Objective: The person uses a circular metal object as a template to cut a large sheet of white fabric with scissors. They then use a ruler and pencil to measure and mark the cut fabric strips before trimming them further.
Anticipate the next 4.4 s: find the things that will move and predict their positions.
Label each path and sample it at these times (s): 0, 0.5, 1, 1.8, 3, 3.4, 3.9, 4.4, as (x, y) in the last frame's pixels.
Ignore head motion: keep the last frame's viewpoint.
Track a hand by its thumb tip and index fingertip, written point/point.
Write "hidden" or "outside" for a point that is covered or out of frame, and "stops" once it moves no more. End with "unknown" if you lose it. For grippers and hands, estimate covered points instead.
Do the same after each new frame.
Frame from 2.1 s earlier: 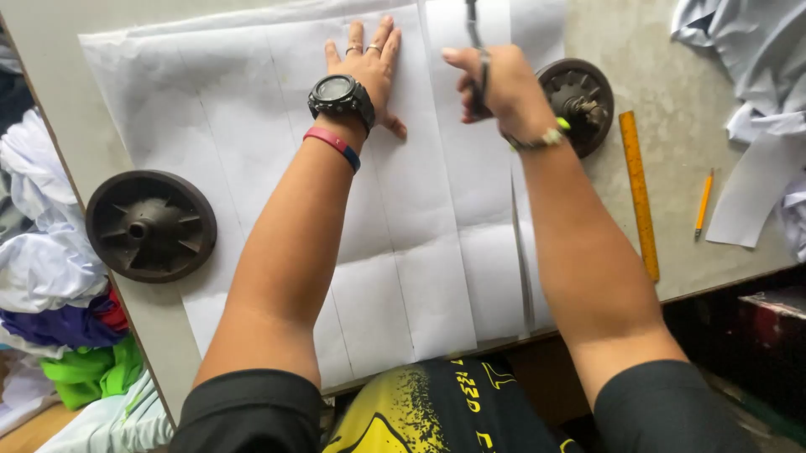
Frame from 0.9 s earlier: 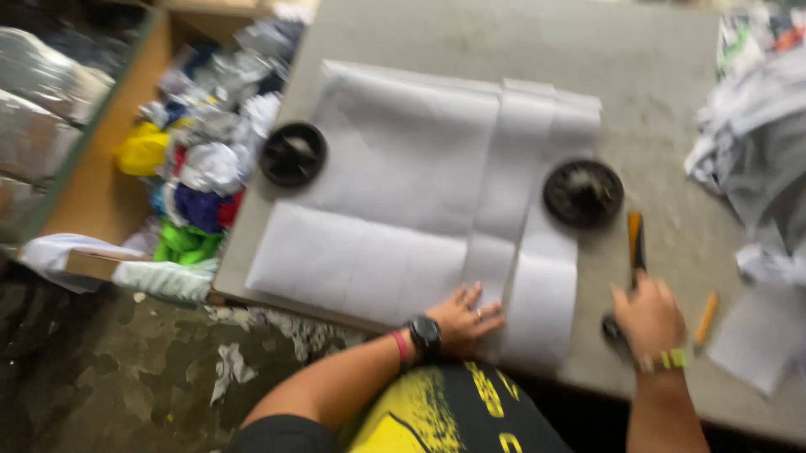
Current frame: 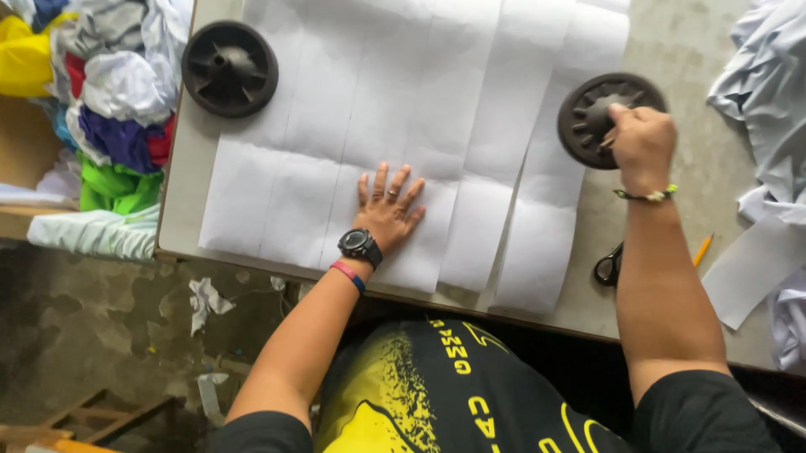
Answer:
round metal weight with rope knot: (611, 121) (412, 115) (351, 95) (361, 114) (354, 144) (354, 144) (348, 178) (345, 221)
round metal weight with hollow hub: (229, 69) (229, 69) (229, 69) (229, 69) (250, 40) (281, 44) (272, 72) (272, 72)
white fabric strip: (501, 138) (501, 138) (501, 138) (482, 175) (431, 272) stops
left hand: (423, 209)/(421, 180) (419, 214)/(420, 192) (396, 184)/(396, 167) (376, 130)/(376, 109) (270, 38)/(250, 22) (295, 44)/(279, 22) (363, 212)/(363, 174) (355, 237)/(357, 218)
right hand: (616, 108)/(610, 128) (422, 98)/(423, 119) (388, 108)/(403, 111) (437, 222)/(459, 196) (367, 212)/(388, 173) (370, 211)/(391, 172) (394, 211)/(399, 176) (566, 233)/(588, 220)

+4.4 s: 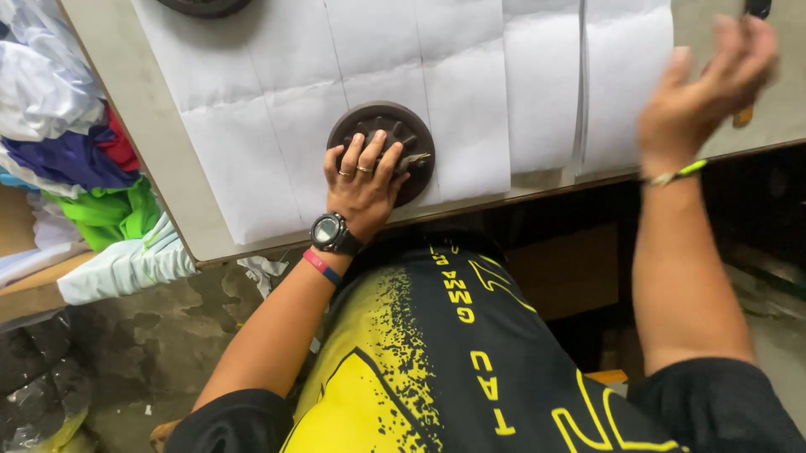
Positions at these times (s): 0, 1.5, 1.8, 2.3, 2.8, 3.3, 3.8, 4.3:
black scissors: (757, 8) (729, 127) (504, 273) (459, 271) (450, 264) (448, 261) (446, 257) (443, 241)
round metal weight with rope knot: (380, 154) (359, 164) stops
left hand: (405, 169)/(399, 145) (404, 199)/(385, 157) (428, 206)/(409, 156) (427, 188)/(410, 154) stops
right hand: (682, 54)/(725, 21) (731, 130)/(718, 117) (495, 319)/(508, 324) (457, 320)/(467, 322) (447, 314)/(455, 316) (441, 311)/(449, 313) (440, 305)/(449, 313) (437, 291)/(445, 299)

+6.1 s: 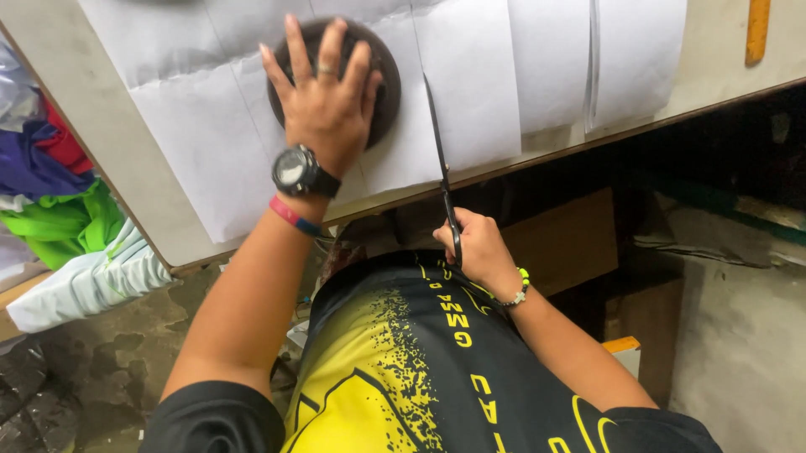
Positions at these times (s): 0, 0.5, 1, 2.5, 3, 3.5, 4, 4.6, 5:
black scissors: (445, 176) (444, 161) (440, 137) (433, 110) (432, 105) (427, 97) (425, 79) (417, 43) (413, 22)
round metal weight with rope knot: (334, 86) hidden hidden (306, 6) (306, 6) (307, 4) (305, 2) stops
right hand: (441, 233)/(449, 245) (436, 224)/(447, 233) (435, 207)/(446, 219) (430, 182)/(433, 193) (428, 173)/(442, 191) (430, 172)/(441, 188) (432, 155)/(443, 173) (421, 124)/(430, 146) (418, 108)/(428, 123)

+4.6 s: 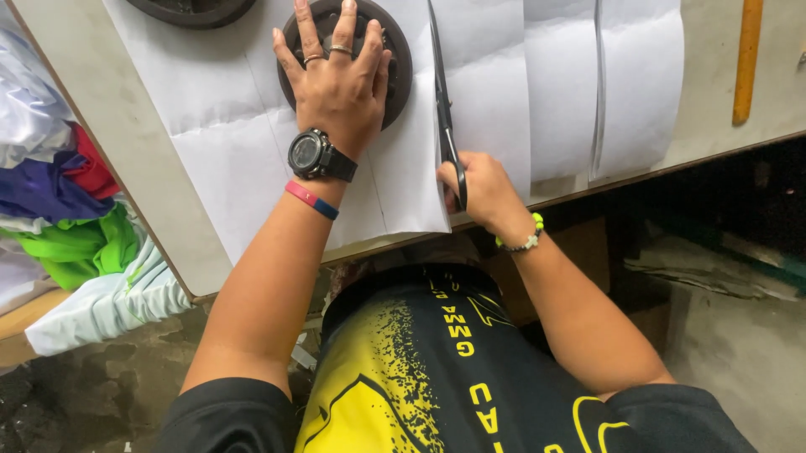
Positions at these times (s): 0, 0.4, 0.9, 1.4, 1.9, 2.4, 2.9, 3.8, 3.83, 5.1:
black scissors: (445, 107) (443, 90) (437, 64) (434, 37) outside outside outside outside outside outside
right hand: (444, 178)/(452, 198) (443, 164)/(451, 177) (437, 137)/(441, 153) (432, 113)/(437, 130) (428, 74)/(429, 93) (427, 47)/(424, 65) (408, 19)/(417, 50) outside outside outside

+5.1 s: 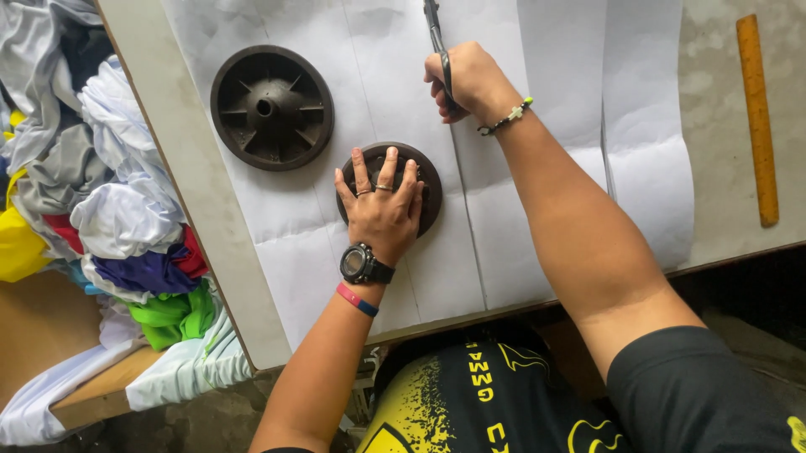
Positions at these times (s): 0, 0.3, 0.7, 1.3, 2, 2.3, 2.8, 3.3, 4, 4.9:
black scissors: (433, 18) (432, 15) outside (678, 159) outside (540, 194) (462, 220) (460, 218) (456, 232) (452, 215)
round metal weight with rope knot: (389, 193) (387, 191) (386, 199) (406, 211) (409, 208) (400, 200) (393, 196) (319, 261) (321, 271) (321, 271)
round metal weight with hollow hub: (271, 108) (271, 108) (271, 108) (271, 108) (271, 108) (271, 108) (271, 108) (271, 108) (234, 98) (238, 88)
white fabric strip: hidden hidden (503, 148) (523, 137) (557, 101) stops
left hand: (418, 183)/(412, 162) (418, 181)/(411, 162) (416, 185)/(410, 166) (537, 235)/(527, 201) (480, 178)/(467, 152) (424, 197)/(403, 182) (396, 199)/(403, 190) (323, 276)/(327, 261) (248, 95)/(224, 84) (339, 217)/(311, 202)
right hand: (427, 74)/(432, 89) (424, 58)/(429, 74) (448, 18)/(456, 32) (645, 204)/(668, 212) (756, 152)/(767, 134) (543, 257)/(533, 236) (447, 273)/(453, 255) (446, 263)/(452, 249) (453, 273)/(456, 255) (450, 263)/(458, 255)

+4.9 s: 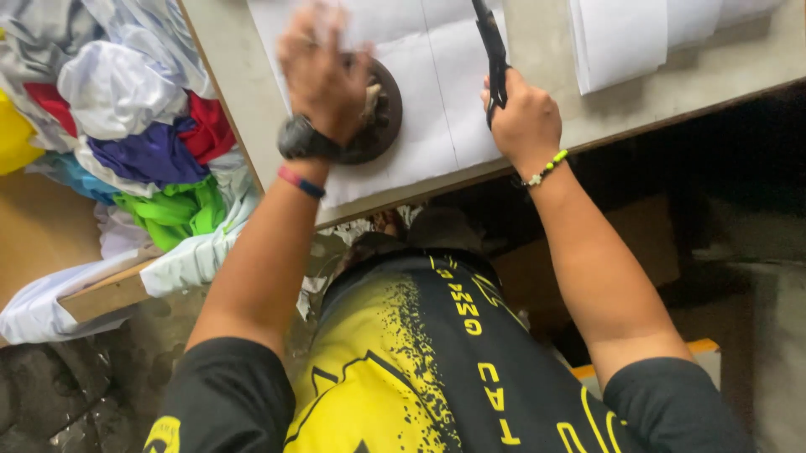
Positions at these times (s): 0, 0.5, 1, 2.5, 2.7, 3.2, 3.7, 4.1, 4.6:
black scissors: (487, 28) (487, 39) (493, 100) (472, 223) (470, 222) (470, 222) (468, 214) (466, 215) (462, 188)
left hand: (362, 42)/(331, 13) outside (416, 140)/(416, 97) (428, 151)/(429, 111) (437, 177)/(433, 116) (437, 181)/(435, 116) (437, 178)/(434, 116) (412, 147)/(420, 115) (405, 143)/(418, 116)
right hand: (485, 91)/(493, 84) (483, 90)/(495, 80) (476, 159)/(487, 155) (476, 278)/(481, 282) (473, 276)/(479, 281) (472, 275)/(478, 280) (467, 268)/(477, 275) (465, 266)/(474, 275) (462, 243)/(471, 251)

